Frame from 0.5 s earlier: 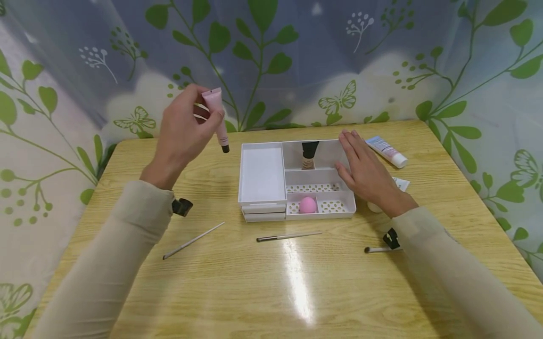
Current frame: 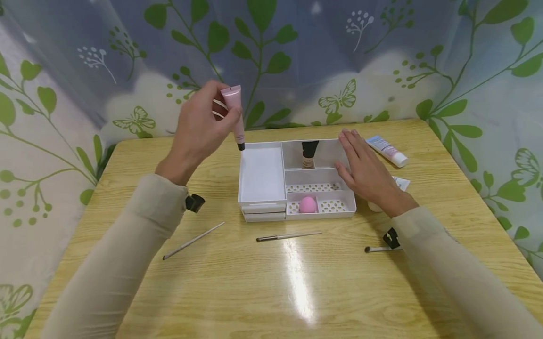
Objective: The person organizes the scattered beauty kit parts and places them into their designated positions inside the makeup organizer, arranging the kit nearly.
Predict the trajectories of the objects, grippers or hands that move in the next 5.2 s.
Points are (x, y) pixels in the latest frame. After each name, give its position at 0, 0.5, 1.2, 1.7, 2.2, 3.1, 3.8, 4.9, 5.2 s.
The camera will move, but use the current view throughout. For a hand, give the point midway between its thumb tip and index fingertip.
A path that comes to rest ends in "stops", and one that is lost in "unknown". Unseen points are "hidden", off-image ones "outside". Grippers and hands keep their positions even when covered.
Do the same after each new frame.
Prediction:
pink cosmetic tube with black cap: (237, 117) (255, 114) (280, 116) (291, 125) (293, 142) (290, 156) (292, 156) stops
left hand: (237, 106) (257, 103) (283, 105) (293, 116) (294, 130) (292, 146) (295, 147) (292, 148) (287, 145)

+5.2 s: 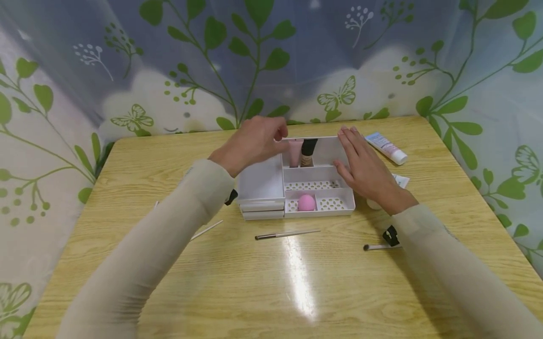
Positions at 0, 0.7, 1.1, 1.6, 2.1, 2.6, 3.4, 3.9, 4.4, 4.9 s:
white makeup pencil with bluish cap: (152, 218) (152, 218) (152, 218) (152, 218) (152, 218) (152, 218) (145, 231) (143, 230) (145, 226) (162, 207)
left hand: (286, 143) (247, 145) (223, 153) (197, 167) (173, 179) (164, 203) (156, 224) (154, 226) (157, 222) (175, 203)

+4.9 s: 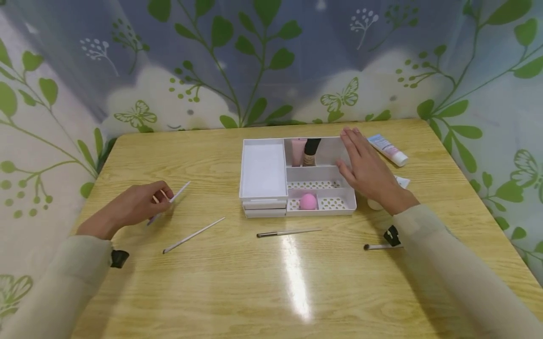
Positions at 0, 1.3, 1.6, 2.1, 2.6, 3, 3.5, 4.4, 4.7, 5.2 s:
white makeup pencil with bluish cap: (169, 202) (209, 177) (218, 170) (233, 168) (250, 165) (255, 163) (270, 170) stops
left hand: (177, 200) (215, 177) (224, 171) (240, 166) (255, 166) (259, 163) (264, 160) (246, 163) (238, 169) (221, 190)

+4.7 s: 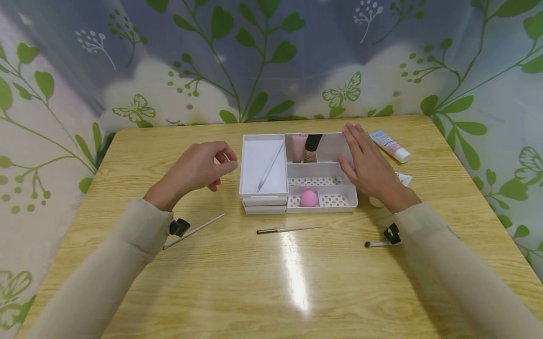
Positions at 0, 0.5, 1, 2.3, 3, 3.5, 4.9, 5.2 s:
thin white makeup brush: (194, 231) (194, 231) (194, 231) (195, 230) (197, 216) (196, 192) (241, 161) (251, 158)
left hand: (238, 166) (221, 187) (209, 208) (200, 227) (203, 214) (207, 190) (248, 159) (256, 157)

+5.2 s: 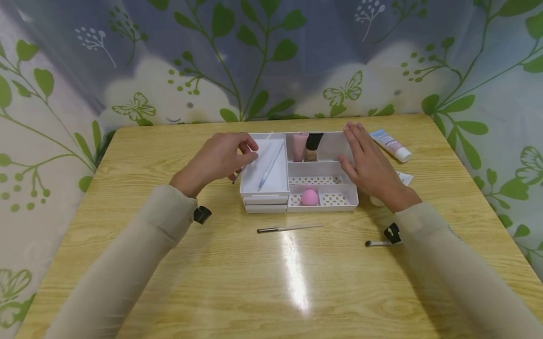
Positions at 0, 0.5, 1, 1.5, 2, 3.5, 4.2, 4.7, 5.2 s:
thin white makeup brush: (253, 156) (262, 157) stops
left hand: (257, 156) (265, 155) (264, 154) (264, 157) (268, 166) (290, 215) (281, 227) (286, 227) (292, 224)

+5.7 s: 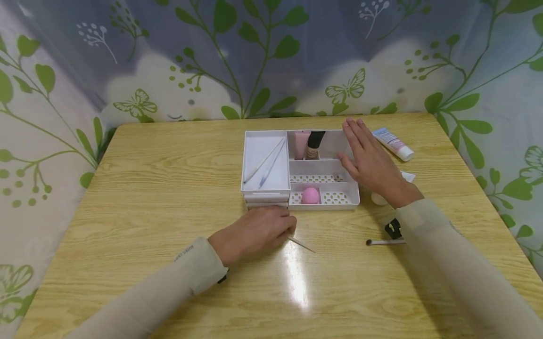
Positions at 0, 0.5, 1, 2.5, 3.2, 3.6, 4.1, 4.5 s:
makeup brush with dark metal ferrule: (288, 237) (289, 239) (282, 233) (269, 167) (264, 158) stops
left hand: (288, 230) (286, 233) (295, 231) (273, 165) (267, 155) (267, 155) (268, 151) (263, 144)

